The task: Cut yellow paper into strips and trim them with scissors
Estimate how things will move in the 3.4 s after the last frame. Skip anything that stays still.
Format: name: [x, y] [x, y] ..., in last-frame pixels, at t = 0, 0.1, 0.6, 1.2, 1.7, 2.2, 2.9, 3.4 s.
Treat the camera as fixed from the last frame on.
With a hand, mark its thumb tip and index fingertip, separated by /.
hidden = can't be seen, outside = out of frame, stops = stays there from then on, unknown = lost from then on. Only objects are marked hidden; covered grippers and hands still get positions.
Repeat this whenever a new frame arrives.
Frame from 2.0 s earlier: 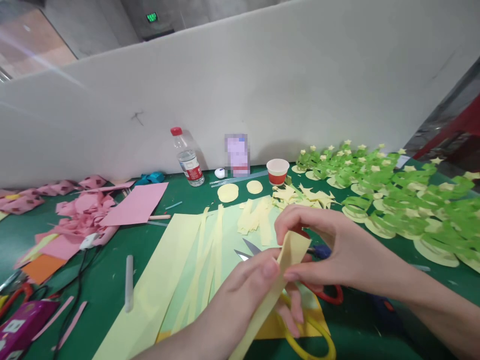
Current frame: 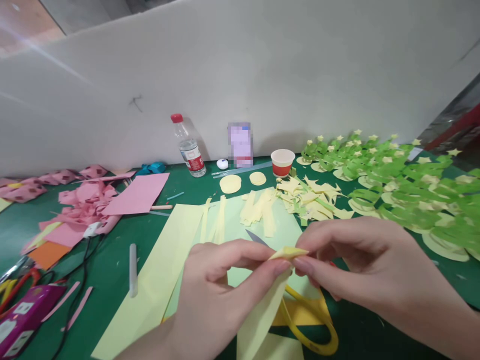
wide yellow paper strip: [259, 322] [258, 322] [258, 322] [257, 321] [249, 295] [244, 312] [251, 311] [258, 293]
left hand: [286, 264]/[292, 278] [288, 264]/[290, 277] [290, 264]/[285, 277] [291, 260]/[285, 273] [281, 235]/[281, 259] [291, 275]/[286, 308] [295, 266]/[284, 297] [292, 249]/[296, 269]
right hand: [287, 262]/[288, 275] [286, 262]/[290, 278] [287, 282]/[300, 285] [285, 276]/[304, 284] [286, 243]/[302, 246] [304, 240]/[331, 254] [284, 258]/[305, 281] [278, 241]/[286, 258]

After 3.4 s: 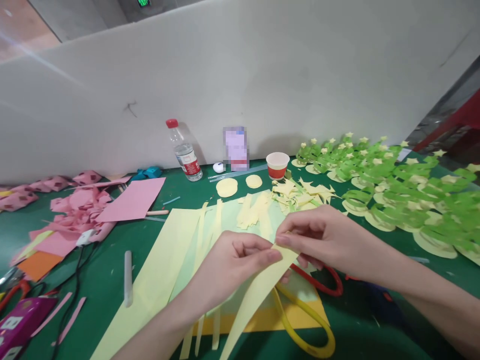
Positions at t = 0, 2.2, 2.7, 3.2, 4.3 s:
wide yellow paper strip: [253, 298] [303, 269] [311, 265] [322, 266] hidden
left hand: [286, 253]/[291, 273] [267, 284]/[250, 340] [243, 270]/[231, 312] [277, 263]/[289, 272] [232, 214]/[238, 213]
right hand: [273, 245]/[281, 262] [333, 250]/[361, 260] unknown

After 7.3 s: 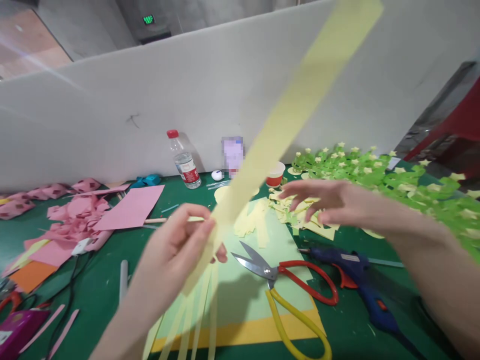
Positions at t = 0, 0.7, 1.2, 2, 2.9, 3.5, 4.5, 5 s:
wide yellow paper strip: [281, 130] [346, 188] [354, 178] [266, 249] [257, 267] [254, 258] [259, 258] [277, 240]
left hand: [210, 223]/[211, 231] [234, 153]/[228, 152] unknown
right hand: [303, 220]/[286, 202] [322, 169]/[303, 198] [324, 164]/[309, 192] [272, 216]/[271, 232] [262, 261]/[259, 274] [278, 242]/[276, 257] [271, 266]/[278, 280] [311, 244]/[315, 264]

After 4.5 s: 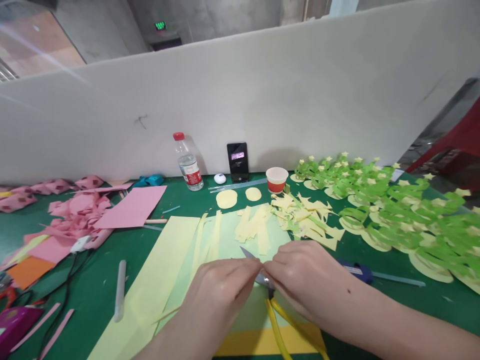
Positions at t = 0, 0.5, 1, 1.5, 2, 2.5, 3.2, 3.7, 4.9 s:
wide yellow paper strip: [261, 266] [280, 248] [300, 243] [296, 256] [249, 221] [262, 253] [257, 233] [268, 269] [281, 270]
left hand: [254, 271]/[264, 278] [228, 239]/[234, 250] [196, 210]/[201, 208] [264, 268]/[268, 247] [245, 244]/[264, 247] [251, 252]/[250, 274] [220, 235]/[225, 218] [269, 281]/[268, 256] [243, 266]/[255, 271]
right hand: [273, 275]/[280, 290] [314, 254]/[318, 275] [315, 238]/[343, 259] [289, 229]/[303, 261] [294, 193]/[283, 200] [253, 251]/[246, 252] [280, 227]/[308, 246] [263, 281]/[268, 321] [323, 271]/[320, 286]

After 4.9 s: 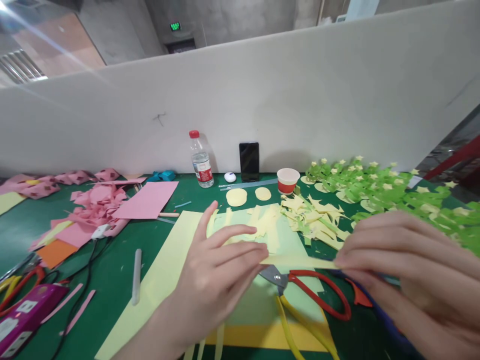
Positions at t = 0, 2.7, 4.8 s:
wide yellow paper strip: [301, 262] [296, 269] [323, 252]
left hand: [263, 257]/[275, 263] [282, 262]/[287, 255] [254, 227]/[257, 225]
right hand: [345, 265]/[344, 277] [306, 261]/[323, 288] [314, 245]/[311, 262]

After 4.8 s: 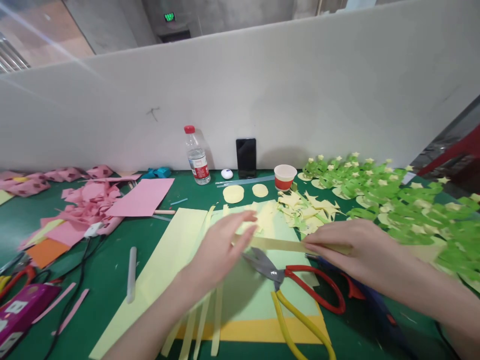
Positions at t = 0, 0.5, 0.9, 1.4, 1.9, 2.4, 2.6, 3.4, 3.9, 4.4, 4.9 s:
wide yellow paper strip: [319, 247] [298, 254] [278, 260] [257, 232] [276, 246] [261, 244] [258, 241] [261, 249] [313, 245] [261, 273] [211, 247]
left hand: [250, 223]/[253, 221] [262, 257]/[269, 258] [259, 270]/[267, 271] [228, 252]/[233, 251] [247, 264]/[255, 265] [241, 262]/[246, 263] [239, 264]/[244, 261] [242, 246]/[248, 257] [254, 248]/[261, 250] [311, 317]/[313, 340] [236, 261]/[243, 258]
right hand: [310, 241]/[307, 257] [277, 249]/[272, 259] [284, 252]/[283, 264] [344, 194]/[347, 203] [260, 248]/[256, 258] [296, 226]/[294, 236] [323, 204]/[323, 211] [280, 251]/[283, 273] [311, 238]/[335, 266] [241, 238]/[255, 265] [300, 312]/[284, 278]

